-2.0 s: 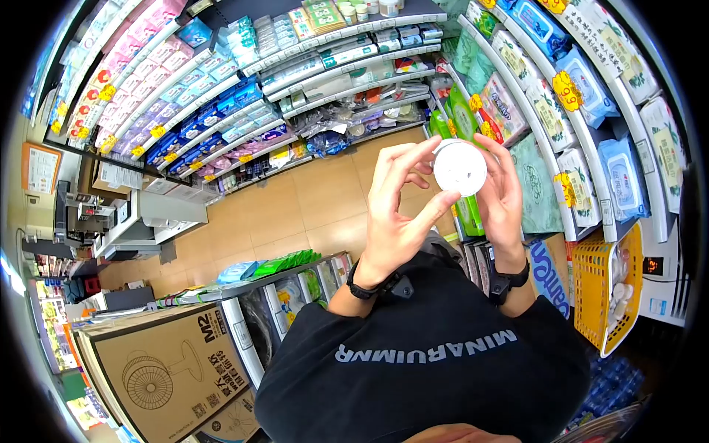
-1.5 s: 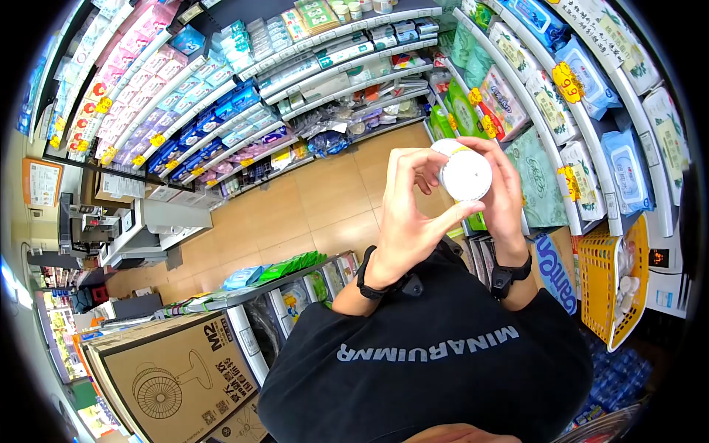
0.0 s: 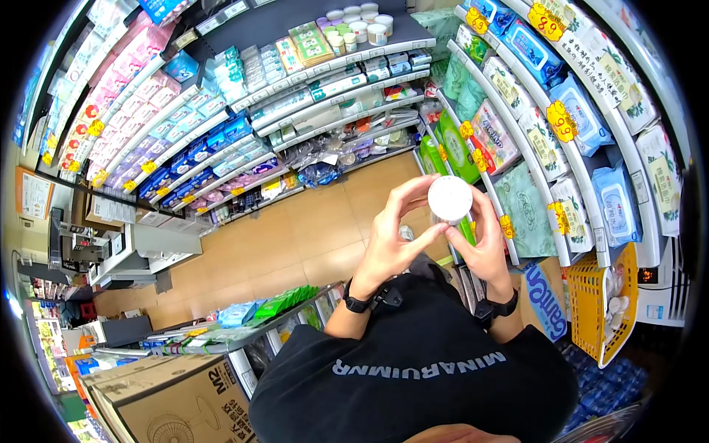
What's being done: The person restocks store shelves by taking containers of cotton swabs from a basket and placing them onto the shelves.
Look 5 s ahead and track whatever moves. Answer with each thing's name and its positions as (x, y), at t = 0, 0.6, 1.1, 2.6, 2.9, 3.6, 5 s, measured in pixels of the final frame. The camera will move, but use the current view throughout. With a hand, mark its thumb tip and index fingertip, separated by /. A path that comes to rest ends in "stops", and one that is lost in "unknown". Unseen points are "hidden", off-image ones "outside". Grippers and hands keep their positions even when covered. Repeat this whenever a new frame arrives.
clear round cotton swab container: (450, 199) (435, 94) (431, 45) (388, 17) (388, 17) (388, 16) hidden
left hand: (445, 230)/(427, 177) (431, 112)/(418, 87) (428, 59)/(418, 43) (385, 7)/(375, 11) (380, 7)/(372, 11) outside outside
right hand: (446, 230)/(463, 185) (436, 117)/(445, 82) (433, 57)/(438, 35) (387, 17)/(391, 7) (386, 20)/(391, 10) (393, 7)/(402, 6) (489, 28)/(478, 16)

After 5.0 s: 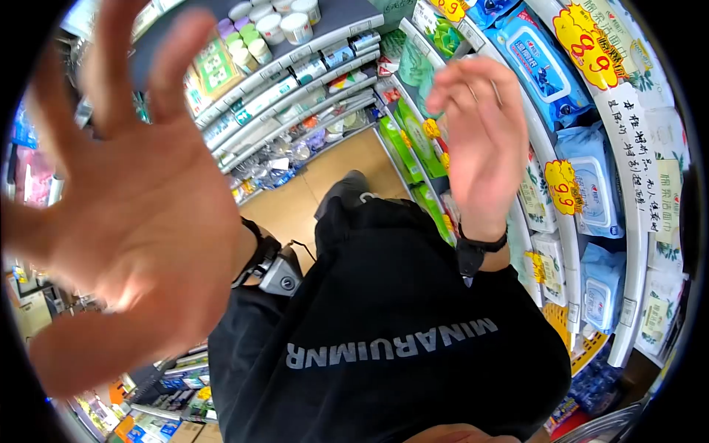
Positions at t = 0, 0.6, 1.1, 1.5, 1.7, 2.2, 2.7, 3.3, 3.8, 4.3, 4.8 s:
clear round cotton swab container: hidden hidden hidden (589, 327) (589, 327) (589, 327) (591, 327) (590, 323) (594, 340) (591, 352) (579, 362)
right hand: (488, 105)/(465, 61) (507, 304)/(506, 251) outside outside (534, 441)/(546, 436) (578, 386)/(587, 380) (590, 350)/(593, 338) (590, 345)/(593, 334) (591, 358)/(601, 351) (586, 377)/(602, 363) (576, 393)/(595, 370)

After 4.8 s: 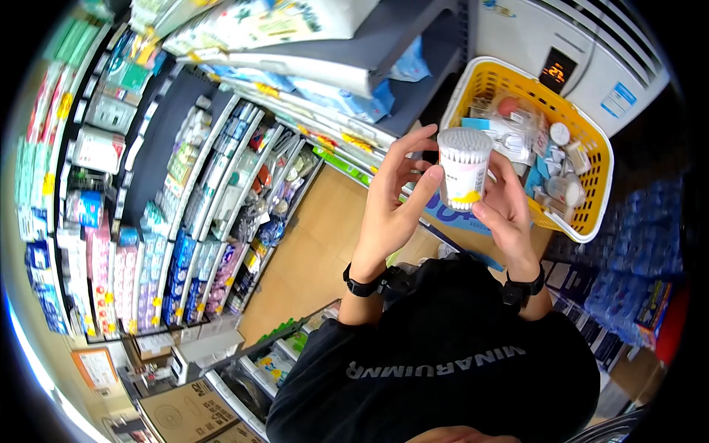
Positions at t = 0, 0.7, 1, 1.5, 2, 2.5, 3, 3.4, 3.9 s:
clear round cotton swab container: (463, 167) (285, 231) (232, 257) (214, 263) (213, 233) (221, 197) (228, 199) (227, 199) (226, 193)
left hand: (442, 174)/(433, 132) (238, 265)/(226, 253) (204, 289)/(196, 285) (191, 291)/(183, 287) (190, 253)/(190, 248) (205, 214)/(198, 200) (199, 198)/(198, 188) (178, 198)/(198, 185) (185, 199)/(205, 187)
right hand: (476, 204)/(484, 142) (276, 229)/(259, 223) (211, 255)/(209, 250) (193, 267)/(191, 257) (188, 240)/(185, 225) (198, 207)/(194, 189) (209, 203)/(211, 184) (210, 207)/(218, 189) (209, 201)/(208, 177)

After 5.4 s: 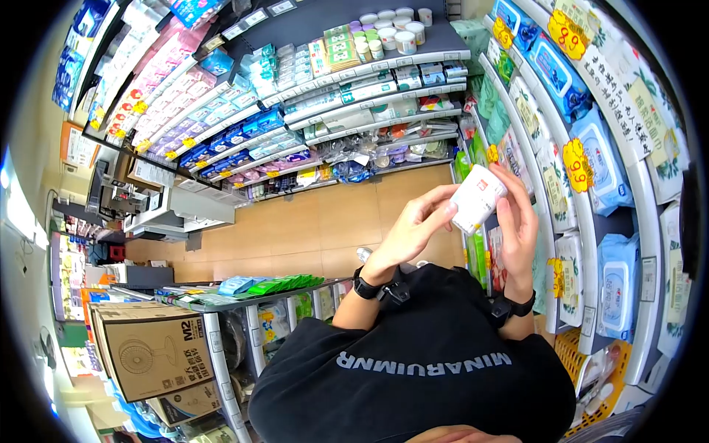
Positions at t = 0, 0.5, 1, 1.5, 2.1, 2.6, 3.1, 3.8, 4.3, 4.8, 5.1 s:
clear round cotton swab container: (475, 198) (463, 187) (437, 121) (406, 50) (423, 23) (436, 15) (433, 23) stops
left hand: (453, 202)/(465, 196) (458, 221)/(447, 172) (431, 146)/(417, 109) (397, 65)/(392, 42) (403, 30)/(410, 19) (409, 7)/(416, 6) (425, 7)/(426, 8) (430, 19)/(430, 20) (425, 13)/(425, 12) outside/(404, 2) (361, 5)/(376, 7)
right hand: (501, 198)/(494, 171) (474, 199)/(481, 150) (432, 138)/(445, 96) (401, 60)/(414, 37) (418, 30)/(431, 17) (432, 19)/(443, 10) (429, 27)/(438, 19) (428, 28)/(437, 20) (433, 33)/(442, 21) (436, 15)/(442, 8) (421, 18)/(426, 12)

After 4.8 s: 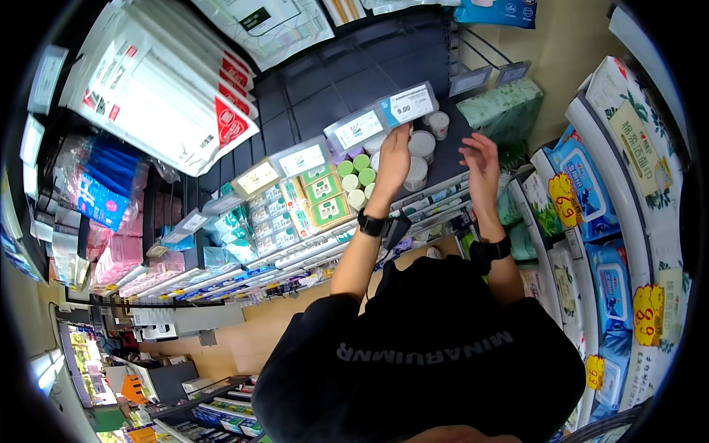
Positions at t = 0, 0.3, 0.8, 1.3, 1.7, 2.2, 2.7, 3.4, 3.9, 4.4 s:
left hand: (406, 126)/(411, 119) (361, 201)/(381, 179) (364, 325)/(392, 295) (479, 420)/(500, 388) outside outside unknown
right hand: (467, 151)/(473, 134) (466, 221)/(471, 199) (464, 353)/(471, 315) outside/(514, 432) outside unknown

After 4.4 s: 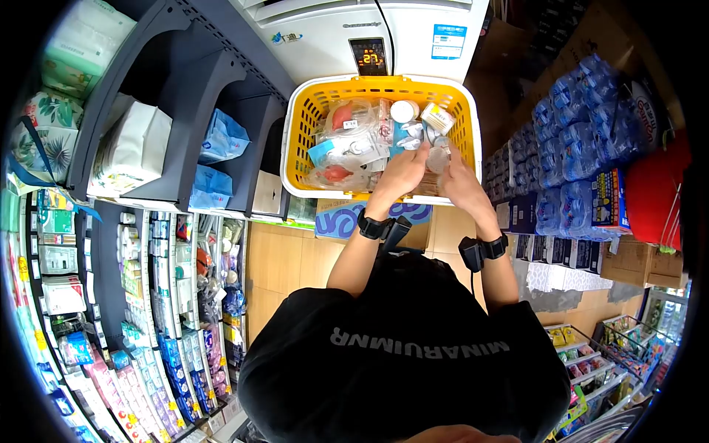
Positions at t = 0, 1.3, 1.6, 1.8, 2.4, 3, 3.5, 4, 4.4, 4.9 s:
clear round cotton swab container: (438, 158) (386, 225) (337, 259) (283, 302) (206, 354) (182, 328) (171, 299) (171, 301) (172, 302) (176, 296)
left hand: (425, 142)/(421, 165) (365, 261)/(344, 237) (315, 306)/(280, 279) (273, 343)/(240, 321) (207, 384)/(186, 373) (182, 351)/(168, 350) (167, 321)/(158, 315) (156, 319)/(150, 312) (151, 322)/(152, 311) (160, 320)/(165, 303)
right hand: (447, 168)/(451, 143) (389, 236)/(380, 204) (323, 272)/(316, 255) (255, 316)/(250, 307) (201, 382)/(182, 360) (174, 353)/(152, 324) (167, 323)/(145, 303) (156, 311)/(150, 293) (165, 307)/(156, 293) (159, 302)/(155, 292)

